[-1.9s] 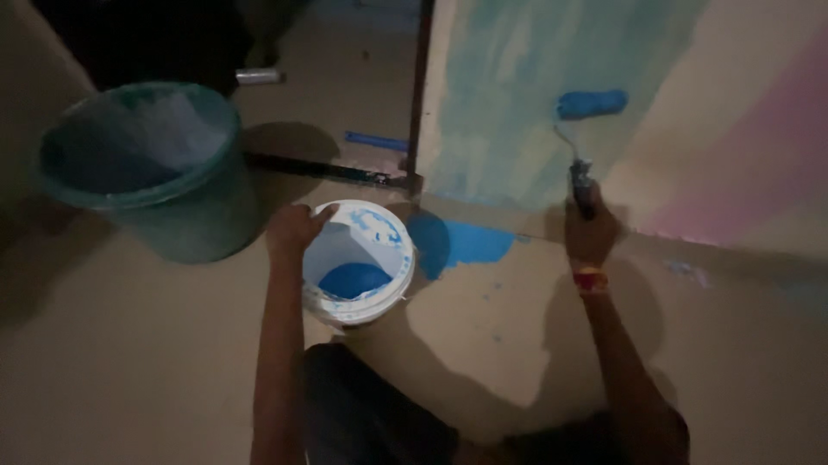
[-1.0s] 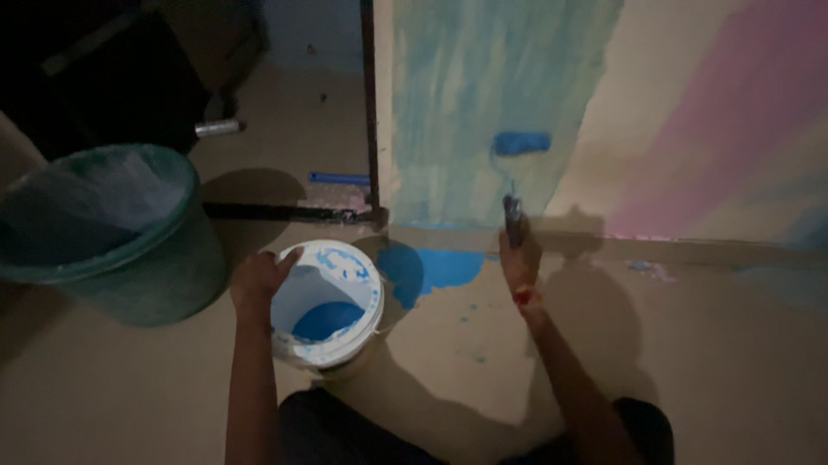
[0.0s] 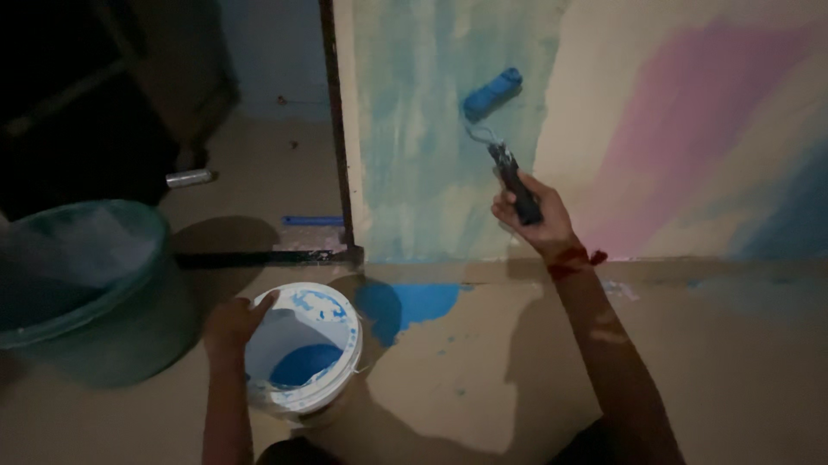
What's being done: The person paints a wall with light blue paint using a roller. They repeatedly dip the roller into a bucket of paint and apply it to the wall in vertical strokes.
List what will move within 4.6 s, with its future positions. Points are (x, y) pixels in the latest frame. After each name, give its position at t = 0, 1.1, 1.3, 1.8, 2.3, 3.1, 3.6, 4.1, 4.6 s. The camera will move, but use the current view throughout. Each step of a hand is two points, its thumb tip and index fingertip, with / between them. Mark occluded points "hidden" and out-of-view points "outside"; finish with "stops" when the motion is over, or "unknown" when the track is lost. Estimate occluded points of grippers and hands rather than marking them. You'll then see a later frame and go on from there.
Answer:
small blue paint roller: (493, 94) (467, 28) (452, 64) (429, 39) (422, 71) outside (405, 121) (379, 58) (384, 121)
right hand: (524, 171)/(502, 174) (460, 147)/(479, 129) (446, 174)/(466, 155) (437, 152)/(458, 127) (440, 178)/(457, 152) (420, 119)/(432, 94) (432, 209)/(438, 186) (417, 159)/(421, 130) (410, 216)/(413, 193)

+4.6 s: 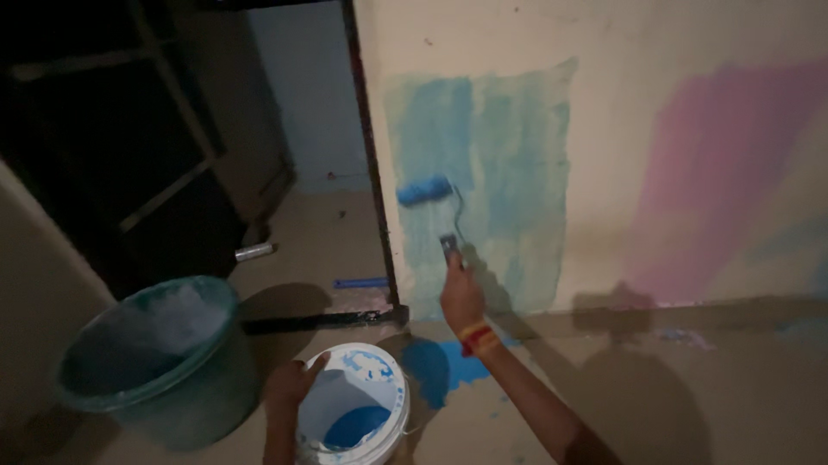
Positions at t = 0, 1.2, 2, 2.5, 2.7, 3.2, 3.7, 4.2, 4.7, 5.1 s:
small blue paint roller: (424, 191) (487, 150) (495, 165) (500, 153) (502, 87) (512, 218) (508, 255) (498, 218) (488, 246) (484, 208)
left hand: (334, 348)/(308, 368) (331, 350)/(309, 381) (326, 349)/(307, 377) (325, 347)/(299, 373) (324, 349)/(307, 387) (329, 348)/(308, 377) (329, 348)/(307, 381) (327, 356)/(306, 380) (327, 356)/(306, 387) (328, 362)/(306, 388)
right hand: (454, 275)/(455, 254) (499, 245)/(517, 217) (520, 250)/(526, 227) (530, 240)/(545, 210) (533, 189)/(552, 155) (529, 298)/(545, 271) (518, 320)/(536, 294) (513, 300)/(529, 273) (509, 316)/(519, 290) (502, 295)/(515, 265)

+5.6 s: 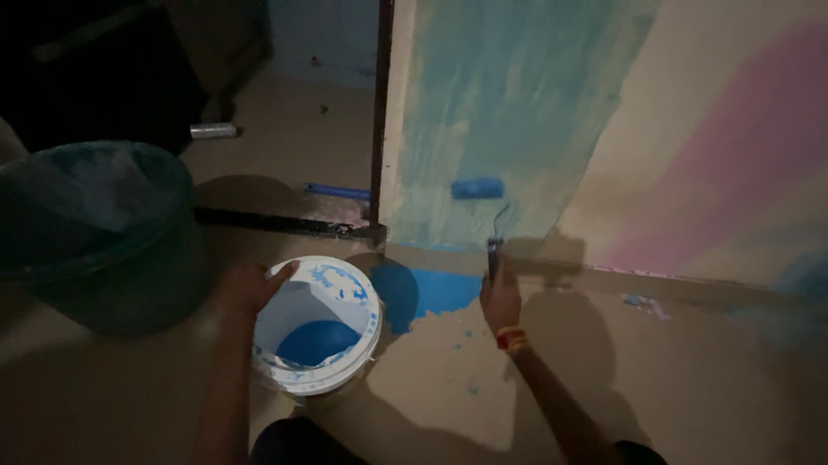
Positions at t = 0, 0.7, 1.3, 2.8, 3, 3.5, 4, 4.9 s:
small blue paint roller: (477, 189) (459, 201) (420, 140) (426, 166) (424, 125) (443, 236) (474, 192) (490, 235)
left hand: (296, 265)/(270, 277) (294, 262)/(261, 274) (284, 268)/(252, 282) (295, 266)/(267, 284) (292, 269)/(263, 285) (295, 265)/(266, 281) (282, 264)/(253, 282) (288, 262)/(258, 280)
right hand: (484, 266)/(502, 242) (474, 275)/(478, 250) (446, 239)/(451, 208) (431, 253)/(443, 228) (431, 229)/(448, 201) (463, 294)/(462, 269) (485, 268)/(496, 250) (497, 309)/(513, 288)

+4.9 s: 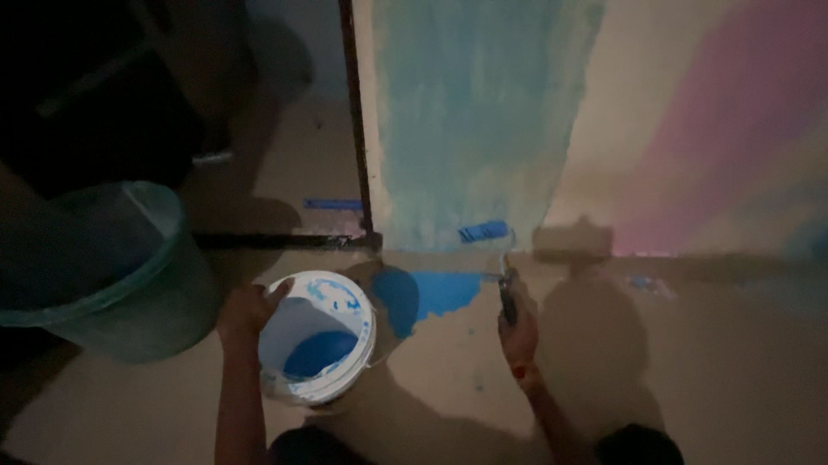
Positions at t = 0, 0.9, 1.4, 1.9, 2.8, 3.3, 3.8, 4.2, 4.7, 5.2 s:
small blue paint roller: (484, 232) (512, 108) (491, 215) (515, 217) (492, 221) (544, 213) (529, 225) (563, 90) (528, 216) (541, 170)
white paint bucket: (316, 338) (309, 344) (308, 343) (292, 349) (281, 356) (300, 346) (311, 345) stops
left hand: (292, 278)/(267, 297) (284, 283)/(263, 308) (285, 280)/(257, 295) (274, 283)/(247, 304) (264, 288)/(234, 327) (281, 284)/(250, 304) (294, 280)/(267, 297) stops
right hand: (497, 305)/(511, 282) (520, 207)/(534, 188) (504, 287)/(516, 268) (519, 296)/(522, 299) (548, 311)/(525, 306) (526, 304)/(531, 305) (514, 288)/(525, 284) (542, 198)/(549, 190) (513, 281)/(524, 266) (523, 248)/(534, 243)

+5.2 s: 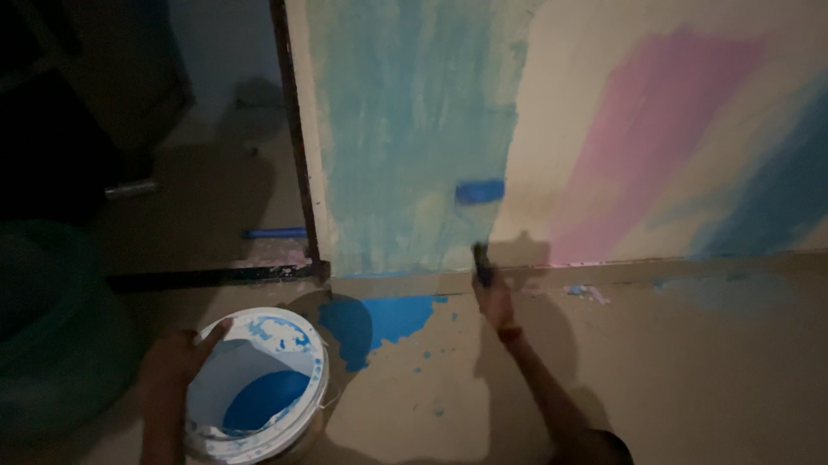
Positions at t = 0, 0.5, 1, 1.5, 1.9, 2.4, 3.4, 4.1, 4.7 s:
small blue paint roller: (480, 192) (491, 70) (474, 121) (478, 49) (480, 48) (475, 96) (461, 141) (430, 10) (391, 173)
white paint bucket: (256, 386) (256, 385) (267, 378) (275, 367) (272, 372) (265, 378) (259, 378) (263, 381) (272, 375)
left hand: (228, 318)/(198, 346) (228, 315)/(205, 348) (237, 311)/(214, 347) (243, 303)/(210, 329) (239, 309)/(207, 333) (234, 310)/(204, 335) (230, 313)/(205, 347) (234, 315)/(208, 342) (241, 309)/(213, 331)
right hand: (469, 268)/(478, 262) (479, 180)/(487, 174) (480, 217)/(489, 211) (471, 161)/(484, 171) (478, 162)/(490, 163) (460, 201)/(466, 203) (449, 235)/(457, 229) (426, 149)/(440, 133) (383, 271)/(392, 271)

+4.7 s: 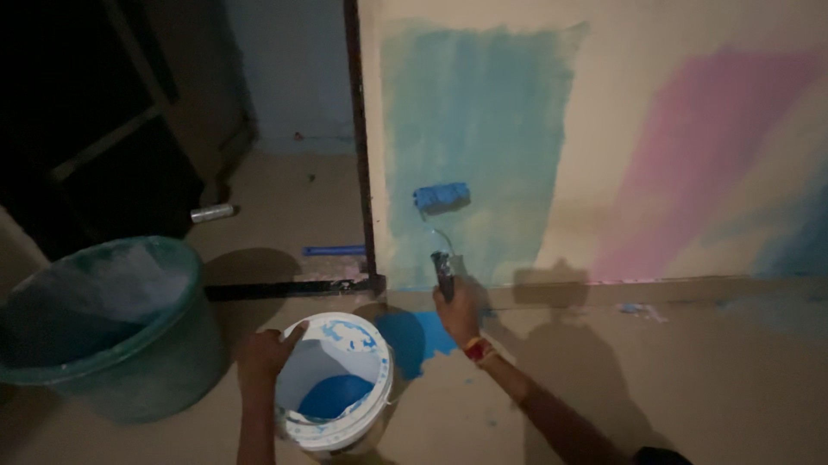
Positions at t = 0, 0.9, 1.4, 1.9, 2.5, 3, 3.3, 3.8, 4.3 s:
small blue paint roller: (441, 196) (434, 45) (440, 243) (447, 205) (446, 116) (457, 197) (488, 55) (473, 238) (499, 125)
right hand: (434, 287)/(442, 287) (422, 165)/(435, 148) (434, 311)/(445, 308) (431, 281)/(438, 280) (437, 214)/(450, 196) (450, 277)/(459, 273) (464, 163)/(471, 152) (464, 307)/(471, 316) (481, 221)/(484, 222)

